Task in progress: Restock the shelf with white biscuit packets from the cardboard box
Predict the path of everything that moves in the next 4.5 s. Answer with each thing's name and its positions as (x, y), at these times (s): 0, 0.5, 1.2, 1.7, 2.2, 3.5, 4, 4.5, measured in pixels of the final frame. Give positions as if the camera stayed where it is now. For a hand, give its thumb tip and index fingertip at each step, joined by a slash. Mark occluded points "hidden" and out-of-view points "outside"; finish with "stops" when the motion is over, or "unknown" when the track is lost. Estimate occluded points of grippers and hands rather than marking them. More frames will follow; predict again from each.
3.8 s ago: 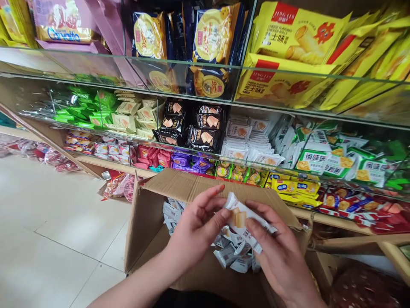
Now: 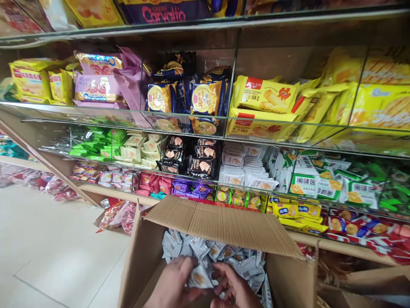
white biscuit packet: (201, 276) (242, 265) (244, 265) (233, 161) stops
white biscuit packet: hidden hidden hidden hidden hidden hidden (208, 278) (215, 289)
left hand: (201, 287)/(199, 269) (230, 251)/(223, 241) (217, 276)/(220, 256) unknown
right hand: (212, 302)/(210, 271) (264, 243)/(244, 240) (254, 271)/(246, 255) (240, 160)/(237, 155) (243, 159)/(241, 158) (211, 268)/(203, 251) (220, 266)/(217, 271) (227, 276)/(224, 283)

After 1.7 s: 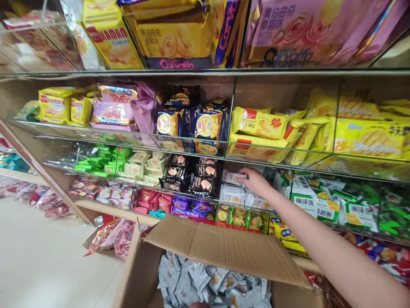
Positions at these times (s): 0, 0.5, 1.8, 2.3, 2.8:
right hand: (241, 177)/(238, 172) (244, 177)/(241, 175) (214, 299)/(204, 278) (224, 296)/(220, 303) (232, 307)/outside

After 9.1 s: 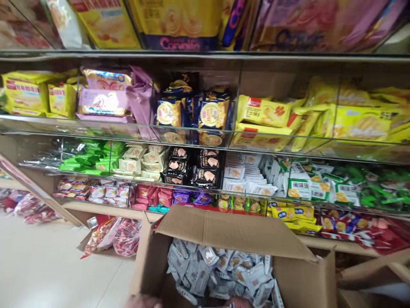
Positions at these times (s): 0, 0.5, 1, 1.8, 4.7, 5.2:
white biscuit packet: hidden hidden outside (264, 266) hidden hidden

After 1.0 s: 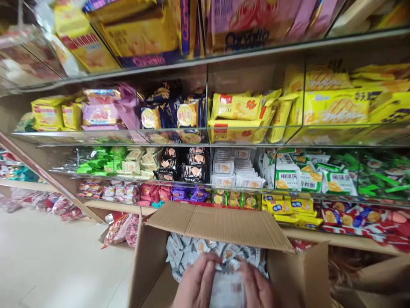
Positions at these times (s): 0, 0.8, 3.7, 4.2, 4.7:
white biscuit packet: (227, 289) (221, 244) hidden hidden hidden
left hand: (213, 258)/(221, 259) (214, 229)/(213, 212) unknown
right hand: (242, 265)/(235, 262) (231, 283)/(226, 254) unknown

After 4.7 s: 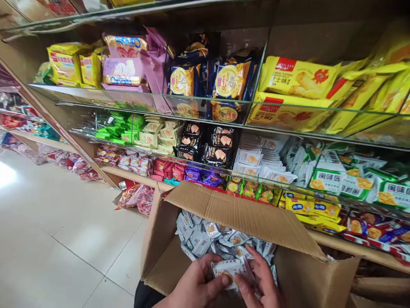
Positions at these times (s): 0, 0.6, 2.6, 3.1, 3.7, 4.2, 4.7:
white biscuit packet: (231, 272) (248, 251) hidden hidden hidden hidden hidden
white biscuit packet: hidden hidden hidden hidden (239, 272) (263, 255) (268, 219)
left hand: (230, 280)/(228, 271) (232, 234)/(241, 233) unknown

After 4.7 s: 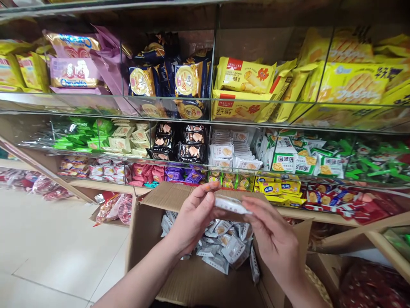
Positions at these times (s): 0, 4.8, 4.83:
left hand: (215, 194)/(218, 185) (223, 260)/(226, 247) (224, 250)/(226, 237)
right hand: (251, 220)/(242, 207) (235, 239)/(232, 250) (238, 233)/(236, 244)

